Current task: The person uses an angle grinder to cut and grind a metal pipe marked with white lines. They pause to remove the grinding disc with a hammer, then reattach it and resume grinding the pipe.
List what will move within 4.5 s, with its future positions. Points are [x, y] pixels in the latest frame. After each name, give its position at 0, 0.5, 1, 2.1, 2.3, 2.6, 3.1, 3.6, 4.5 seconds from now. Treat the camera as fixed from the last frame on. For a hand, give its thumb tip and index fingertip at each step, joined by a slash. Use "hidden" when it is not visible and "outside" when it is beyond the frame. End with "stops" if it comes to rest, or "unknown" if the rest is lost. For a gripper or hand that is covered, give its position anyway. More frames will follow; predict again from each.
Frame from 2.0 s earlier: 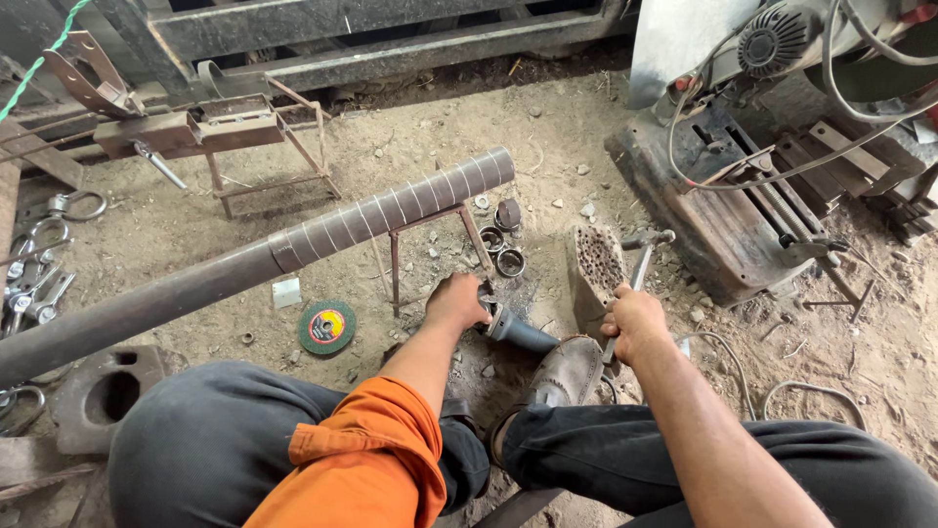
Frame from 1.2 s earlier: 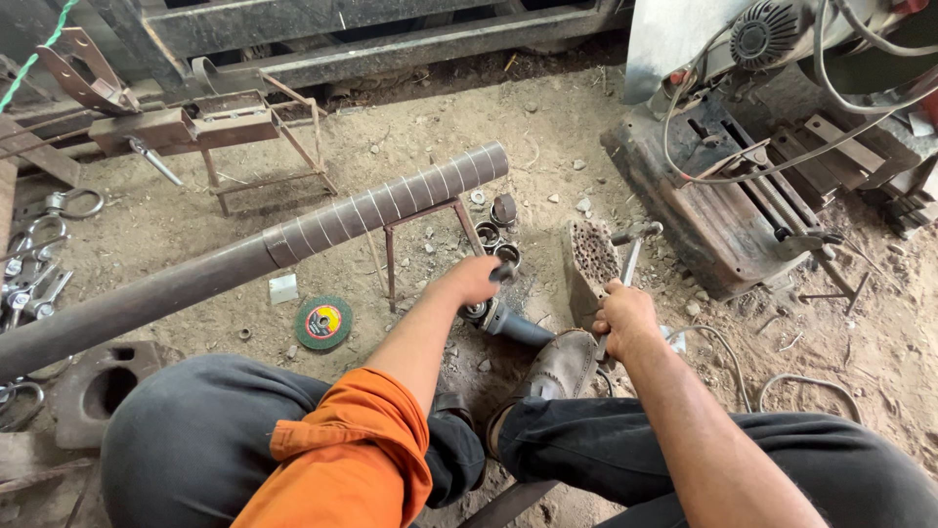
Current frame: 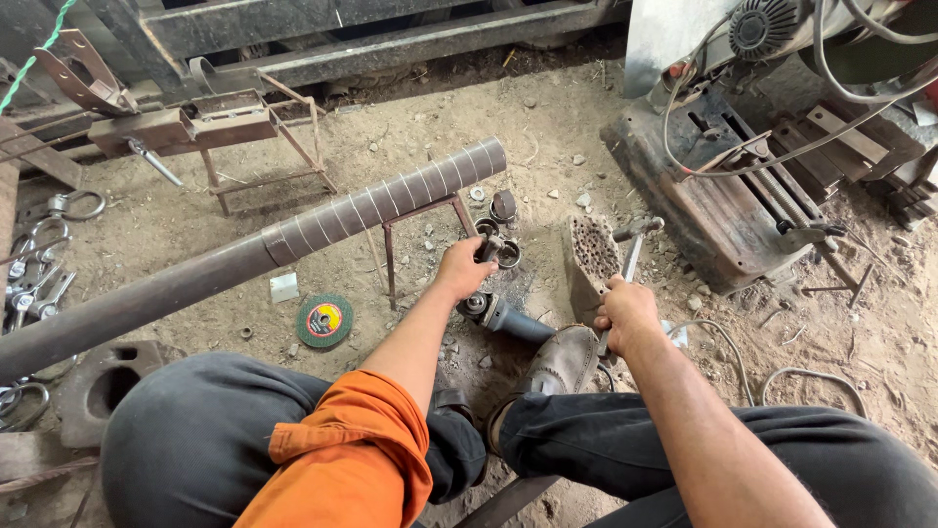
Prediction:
metal-handled hammer: [629, 268] [614, 260] [782, 127] [626, 253] [625, 250] [638, 241] [628, 246] [540, 298] [595, 283]
short dark metal punch: [485, 252] [489, 258] [486, 262] [468, 306] [464, 270] [483, 264] [485, 273] [468, 280] hidden
left hand: [496, 267]/[492, 252] [499, 277]/[491, 261] [499, 281]/[485, 273] [483, 328]/[459, 310] [475, 284]/[467, 280] [491, 278]/[494, 269] [491, 291]/[491, 280] [478, 295]/[465, 281] [471, 332]/[471, 319]
right hand: [613, 278]/[603, 283] [600, 273]/[598, 278] [661, 187]/[644, 198] [613, 265]/[608, 270] [613, 260]/[610, 268] [627, 251]/[624, 262] [622, 262]/[612, 272] [558, 330]/[553, 332] [587, 305]/[584, 312]

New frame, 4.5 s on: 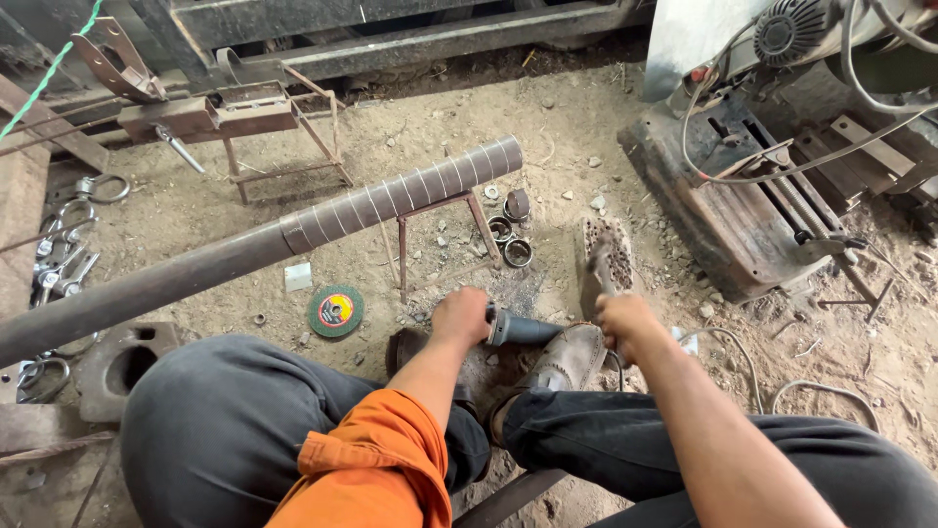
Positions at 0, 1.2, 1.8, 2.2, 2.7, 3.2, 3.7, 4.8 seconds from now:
angle grinder: [516, 330] [501, 323] [565, 286] [540, 297] [514, 292] [527, 279] [551, 322] [537, 322]
left hand: [480, 324]/[480, 312] [448, 294]/[446, 291] [510, 265]/[513, 263] [469, 252]/[509, 246] [466, 239]/[529, 233] [485, 245]/[552, 244] [513, 279]/[573, 288] [503, 284]/[571, 294]
right hand: [596, 303]/[593, 310] [519, 336]/[509, 298] [566, 290]/[575, 244] [527, 307]/[529, 268] [517, 201]/[524, 186] [533, 205]/[532, 216] [560, 221]/[573, 246] [558, 230]/[576, 266]

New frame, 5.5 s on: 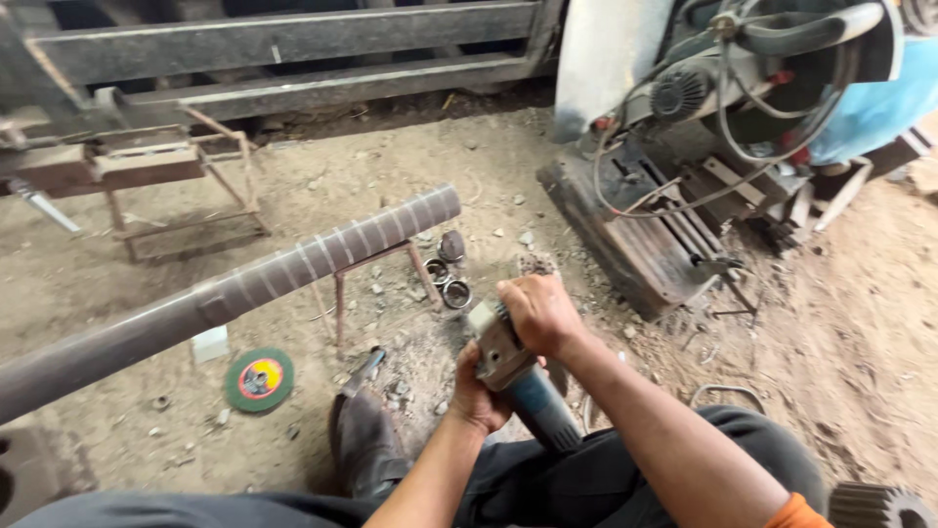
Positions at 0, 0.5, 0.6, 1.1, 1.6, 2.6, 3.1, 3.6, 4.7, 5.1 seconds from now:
angle grinder: [520, 377] [536, 375] [536, 377] [479, 348] [489, 355] [473, 364] [457, 351] [477, 350] [456, 369] [448, 387]
short dark metal punch: [363, 371] [363, 371] [363, 371] [363, 371] [363, 371] [363, 371] [363, 371] hidden [383, 349] [403, 323]
left hand: [469, 344]/[523, 333] [484, 345]/[530, 334] [479, 346]/[536, 339] [400, 322]/[460, 306] [404, 319]/[463, 299] [391, 316]/[468, 311] [374, 301]/[440, 296] [372, 374]/[361, 365] [374, 370]/[371, 363] [412, 334]/[399, 322]
right hand: [501, 287]/[515, 309] [508, 290]/[521, 306] [513, 284]/[527, 304] [513, 280]/[513, 304] [507, 293]/[504, 301] [525, 299]/[525, 310] [475, 389]/[472, 361] [514, 378]/[498, 338] [464, 378]/[464, 351] [458, 394]/[459, 366]

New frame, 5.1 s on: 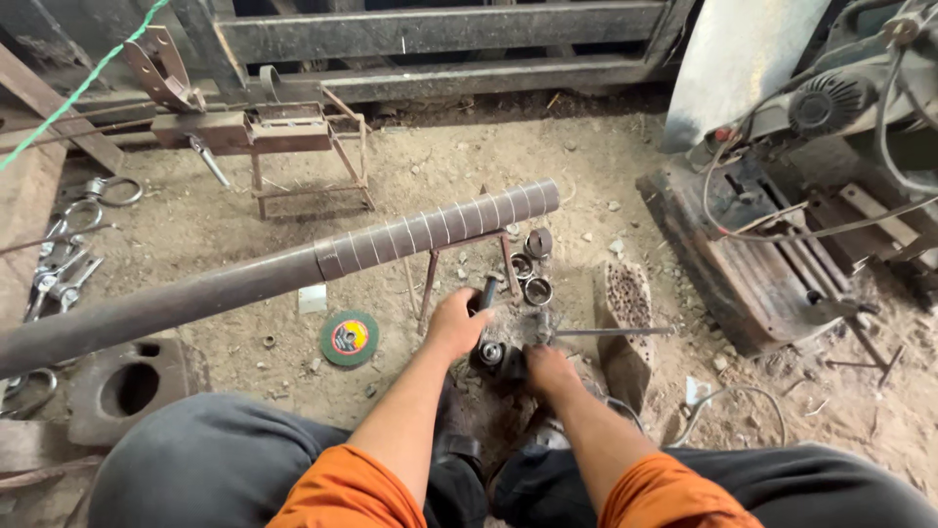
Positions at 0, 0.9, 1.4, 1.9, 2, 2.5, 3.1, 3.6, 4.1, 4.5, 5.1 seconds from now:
metal-handled hammer: [598, 331] [593, 334] [606, 278] [590, 361] [576, 372] [579, 367] [592, 358] [580, 356] [580, 356] [563, 361] [563, 362]
short dark metal punch: [484, 298] [522, 305] [528, 314] [530, 324] [532, 324] [521, 305] [499, 345] [483, 313] [494, 337] [510, 297] [523, 311]
left hand: [491, 309]/[480, 296] [523, 327]/[520, 300] [524, 341]/[527, 310] [524, 347]/[531, 318] [526, 347]/[531, 320] [521, 327]/[524, 304] [481, 369]/[491, 348] [495, 347]/[484, 329] [494, 374]/[488, 345] [516, 311]/[508, 304] [525, 328]/[522, 308]
right hand: [525, 379]/[529, 352] [599, 337]/[592, 331] [617, 288]/[617, 298] [603, 367]/[586, 376] [594, 369]/[581, 377] [589, 368]/[587, 382] [600, 362]/[596, 369] [589, 361]/[587, 369] [590, 362]/[589, 370] [581, 359]/[576, 373] [582, 361]/[575, 373]

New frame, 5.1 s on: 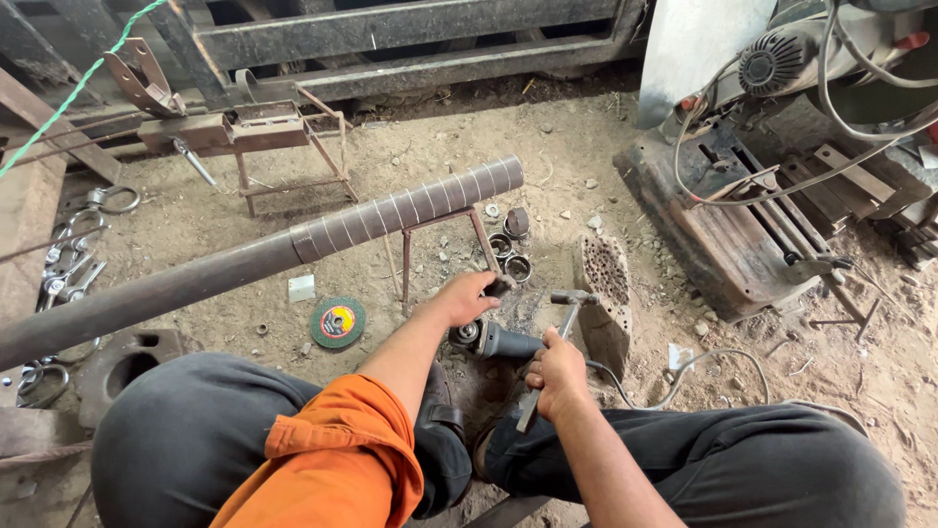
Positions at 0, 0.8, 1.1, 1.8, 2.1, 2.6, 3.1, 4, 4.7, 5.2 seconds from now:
metal-handled hammer: [557, 345] [787, 336] [571, 334] [569, 347] [567, 343] [567, 337] [714, 284] [607, 292] [599, 300] [575, 282]
short dark metal punch: [497, 287] [505, 304] [493, 292] [472, 326] [463, 321] [479, 292] [484, 302] [429, 331] [414, 319] [430, 295]
left hand: [499, 302]/[496, 285] [506, 321]/[503, 308] [490, 313]/[489, 297] [464, 357]/[465, 331] [475, 339]/[454, 325] [486, 311]/[489, 298] [488, 320]/[487, 303] [467, 378]/[487, 354] [451, 342]/[466, 331] [465, 319]/[472, 326]
right hand: [552, 328]/[545, 340] [719, 322]/[700, 316] [555, 327]/[553, 337] [562, 333]/[558, 342] [559, 334]/[555, 340] [556, 328]/[557, 334] [746, 236]/[715, 241] [596, 290]/[595, 297] [583, 298]/[583, 312] [559, 287]/[559, 297]

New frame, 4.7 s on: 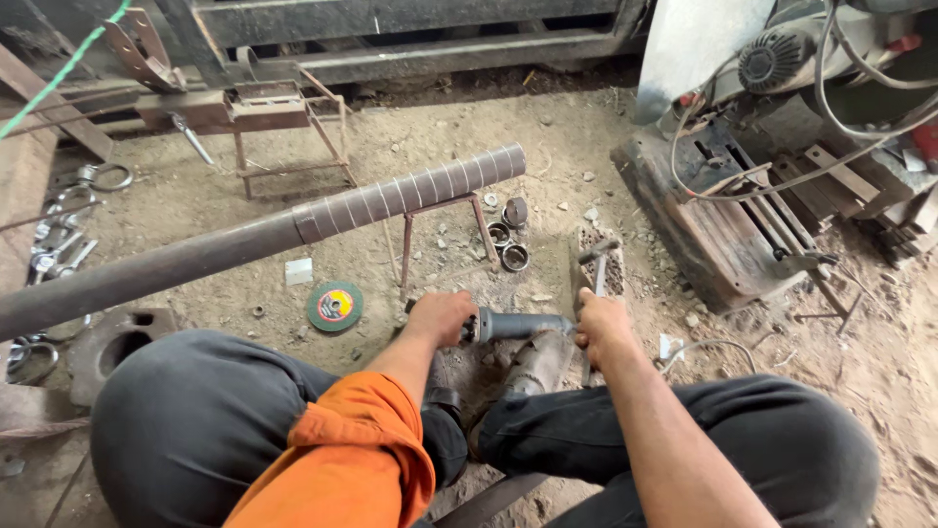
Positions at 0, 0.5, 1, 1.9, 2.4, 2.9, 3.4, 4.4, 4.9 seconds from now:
metal-handled hammer: [598, 293] [576, 275] [578, 291] [594, 301] [622, 293] [576, 318] [597, 324] [597, 323] [584, 312]
short dark metal punch: [415, 307] [431, 283] [453, 302] [495, 272] [503, 288] [465, 273] [472, 326] [485, 287] [501, 300]
left hand: [450, 330]/[465, 320] [465, 308]/[472, 315] [451, 324]/[455, 299] [500, 293]/[503, 278] [499, 303]/[504, 279] [463, 294]/[456, 279] [457, 328]/[469, 324] [490, 307]/[486, 289] [498, 319]/[497, 301]
right hand: [582, 291]/[581, 305] [560, 279]/[559, 290] [564, 282]/[563, 292] [579, 291]/[578, 304] [619, 294]/[607, 290] [568, 308]/[565, 319] [586, 317]/[584, 325] [584, 315]/[584, 325] [578, 315]/[565, 328]

